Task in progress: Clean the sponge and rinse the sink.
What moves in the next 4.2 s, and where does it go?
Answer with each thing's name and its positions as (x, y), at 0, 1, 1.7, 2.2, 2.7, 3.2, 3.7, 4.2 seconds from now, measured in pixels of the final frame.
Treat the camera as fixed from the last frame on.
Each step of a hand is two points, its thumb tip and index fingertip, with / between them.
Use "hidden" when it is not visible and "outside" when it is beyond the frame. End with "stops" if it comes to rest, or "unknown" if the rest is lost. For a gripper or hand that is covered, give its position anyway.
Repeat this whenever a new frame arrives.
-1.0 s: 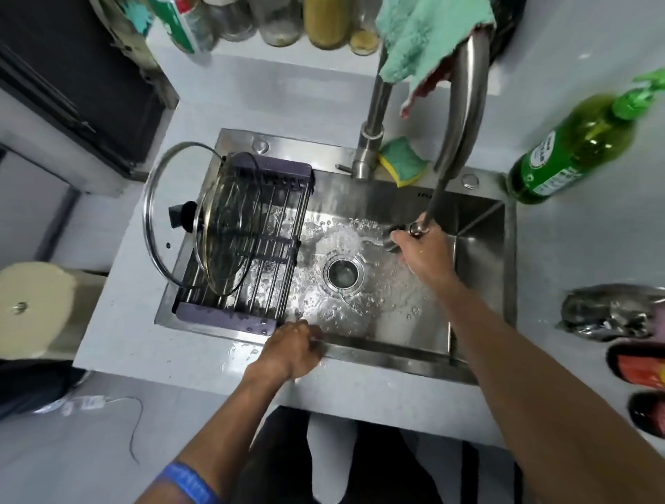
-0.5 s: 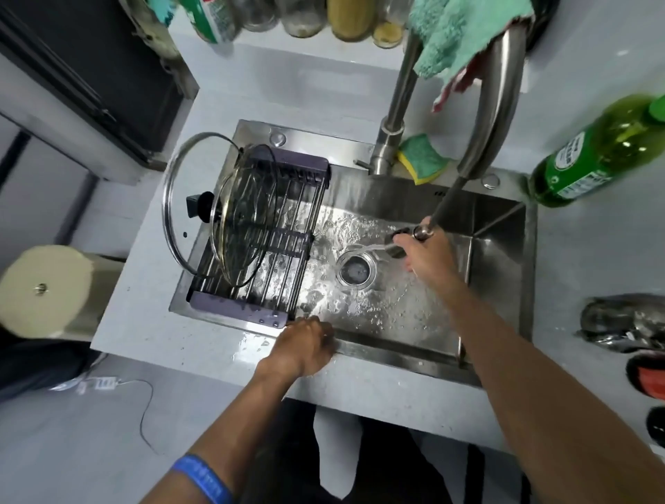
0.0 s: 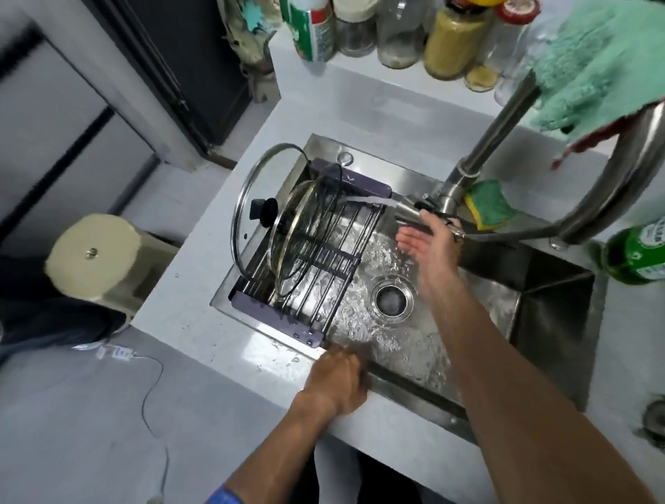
steel pull-out faucet spray head: (421, 215) (439, 327) (496, 256) (465, 269) stops
yellow and green sponge: (488, 205) (488, 205) (488, 205) (488, 205) (440, 313) (450, 312) (479, 201) (479, 201)
left hand: (367, 369)/(366, 361) (368, 381)/(363, 364) (381, 374)/(367, 371) (448, 300)/(441, 293) (434, 289)/(423, 282) (434, 292)/(433, 284) (428, 266)/(441, 276) (424, 245)/(414, 239)
right hand: (421, 217)/(414, 222) (430, 311)/(436, 319) (478, 224)/(481, 214) unknown

